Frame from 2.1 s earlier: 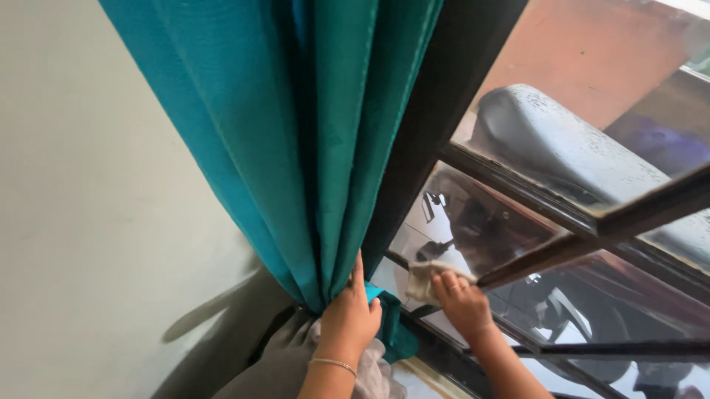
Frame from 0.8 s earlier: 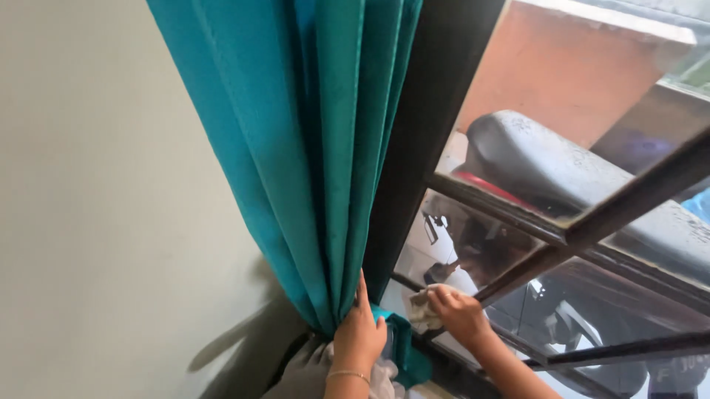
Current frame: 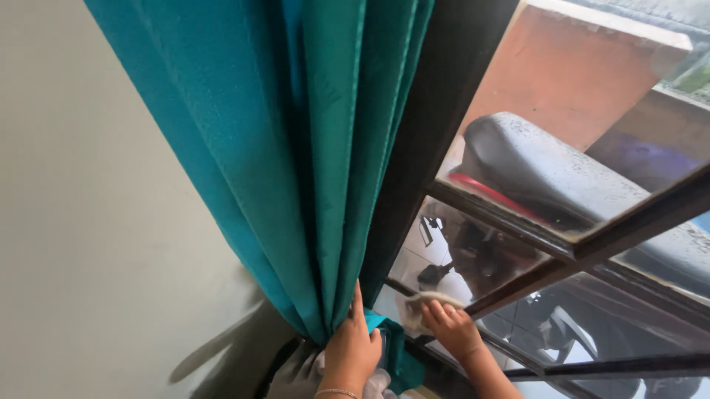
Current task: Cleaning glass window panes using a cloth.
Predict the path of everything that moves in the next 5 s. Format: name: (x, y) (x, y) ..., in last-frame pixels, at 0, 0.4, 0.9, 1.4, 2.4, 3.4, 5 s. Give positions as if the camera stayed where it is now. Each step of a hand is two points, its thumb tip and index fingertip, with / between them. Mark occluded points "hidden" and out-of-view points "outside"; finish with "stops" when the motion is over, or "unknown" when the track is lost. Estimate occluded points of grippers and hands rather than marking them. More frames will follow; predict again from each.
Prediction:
beige cleaning cloth: (426, 310) (430, 289) (407, 258) (408, 312) (427, 309) outside outside
left hand: (375, 330)/(351, 276) (376, 329)/(352, 285) (376, 323)/(351, 282) (374, 327)/(349, 268) (369, 327)/(348, 269) outside/(459, 384) outside/(370, 386)
right hand: (429, 317)/(424, 304) (441, 295)/(430, 282) (419, 263)/(416, 256) (412, 317)/(406, 301) (433, 317)/(427, 308) outside outside

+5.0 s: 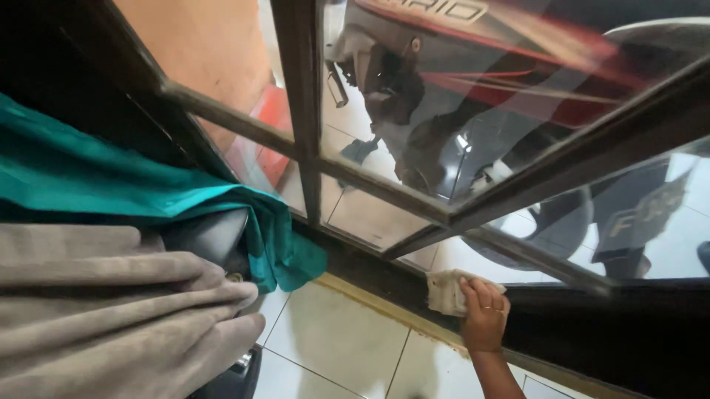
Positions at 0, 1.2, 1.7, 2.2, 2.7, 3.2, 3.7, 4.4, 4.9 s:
beige cleaning cloth: (455, 293) (409, 272) (446, 291) (428, 277) (458, 285) (523, 307) (416, 314) (366, 233) (357, 251)
left hand: (121, 336)/(108, 271) (356, 397)/(342, 372) outside/(326, 381) outside/(335, 378) outside/(342, 382) outside unknown
right hand: (469, 294)/(462, 278) (418, 275)/(415, 266) (450, 303)/(441, 286) (442, 283)/(433, 266) (437, 295)/(436, 286) (521, 306)/(512, 280) (458, 324)/(426, 282) (381, 237)/(373, 218) (369, 250)/(365, 238)

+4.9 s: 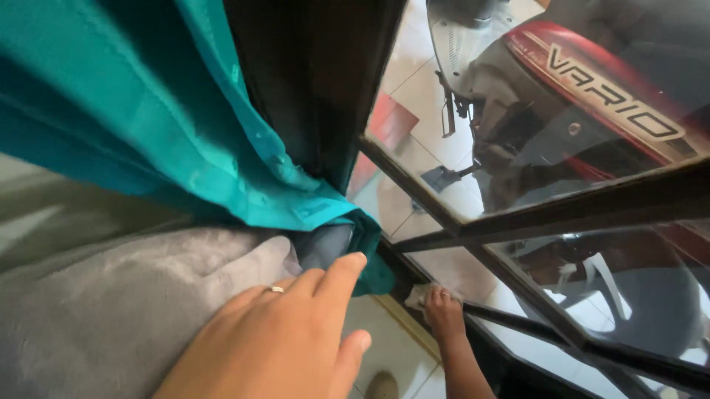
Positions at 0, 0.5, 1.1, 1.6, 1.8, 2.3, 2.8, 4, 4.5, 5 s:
beige cleaning cloth: (423, 297) (441, 304) (383, 264) (333, 259) (360, 208) (381, 240) (376, 209) hidden outside outside
left hand: (354, 352)/(345, 262) (359, 332)/(348, 267) (346, 309)/(355, 268) (358, 352)/(347, 261) (367, 366)/(356, 276) (352, 342)/(338, 258) (252, 256)/(261, 186) (276, 215)/(289, 160) (281, 223)/(292, 177) (313, 279)/(347, 259)
right hand: (434, 301)/(434, 289) (460, 323)/(455, 292) (392, 278)/(393, 257) (354, 281)/(343, 249) (353, 234)/(346, 213) (357, 239)/(347, 225) (370, 241)/(369, 223) unknown

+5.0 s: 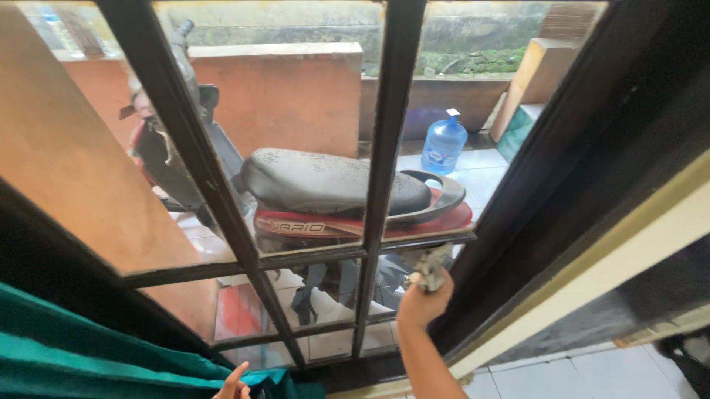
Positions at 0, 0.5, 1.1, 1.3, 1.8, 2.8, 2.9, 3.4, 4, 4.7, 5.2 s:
beige cleaning cloth: (430, 269) (390, 293) (388, 297) (386, 318) (402, 339) (437, 257) (433, 267) (411, 301) (359, 222) (363, 319) (412, 273)
left hand: (246, 376)/(248, 353) (252, 374)/(253, 351) (246, 380)/(255, 359) (242, 379)/(251, 357) (319, 357)/(318, 341) (452, 271)/(452, 266) (445, 280)/(445, 276) (414, 316)/(415, 311) (375, 239)/(365, 236) (367, 338)/(360, 326) (425, 276)/(426, 280)
right hand: (425, 271)/(441, 267) (406, 308)/(397, 278) (396, 305)/(388, 286) (393, 321)/(387, 306) (407, 350)/(394, 328) (561, 275)/(589, 277) (546, 269)/(572, 269) (468, 228)/(493, 198) (463, 236)/(488, 206) (465, 264)/(476, 235) (496, 320)/(506, 290)

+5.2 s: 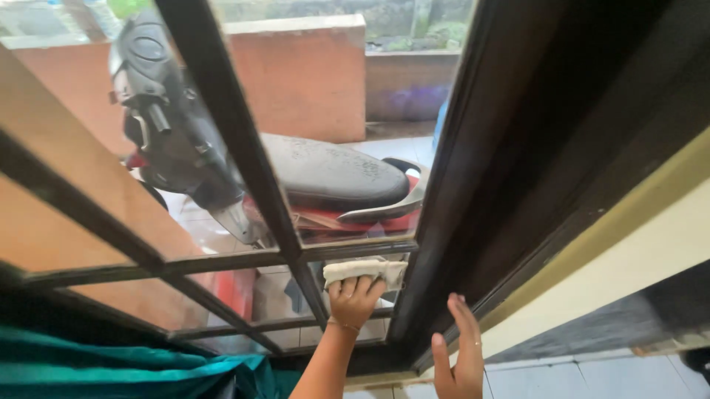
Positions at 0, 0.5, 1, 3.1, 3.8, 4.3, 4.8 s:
beige cleaning cloth: (364, 274) (364, 316) (349, 306) (382, 302) (376, 333) (280, 270) (292, 305)
left hand: (378, 278)/(379, 282) (370, 329)/(375, 319) (351, 328)/(347, 322) (390, 319)/(395, 310) (369, 345)/(367, 325) (297, 273)/(301, 257) (299, 317)/(307, 303)
right hand: (437, 332)/(451, 300) (421, 350)/(421, 326) (421, 373)/(415, 356) unknown

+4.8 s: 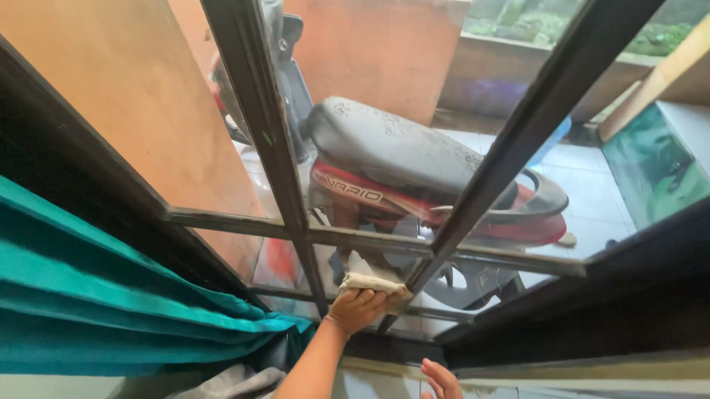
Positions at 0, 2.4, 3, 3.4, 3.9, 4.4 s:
beige cleaning cloth: (376, 289) (289, 287) (285, 247) (287, 252) (296, 268) (301, 289)
left hand: (381, 303)/(393, 292) (298, 304)/(296, 282) (298, 249)/(305, 233) (295, 261)/(308, 246) (302, 285)/(305, 282) (303, 302)/(309, 292)
right hand: (426, 390)/(430, 364) (407, 357)/(414, 333) (386, 258)/(384, 247) (376, 266)/(373, 248) (423, 235)/(422, 251) (431, 234)/(431, 222)

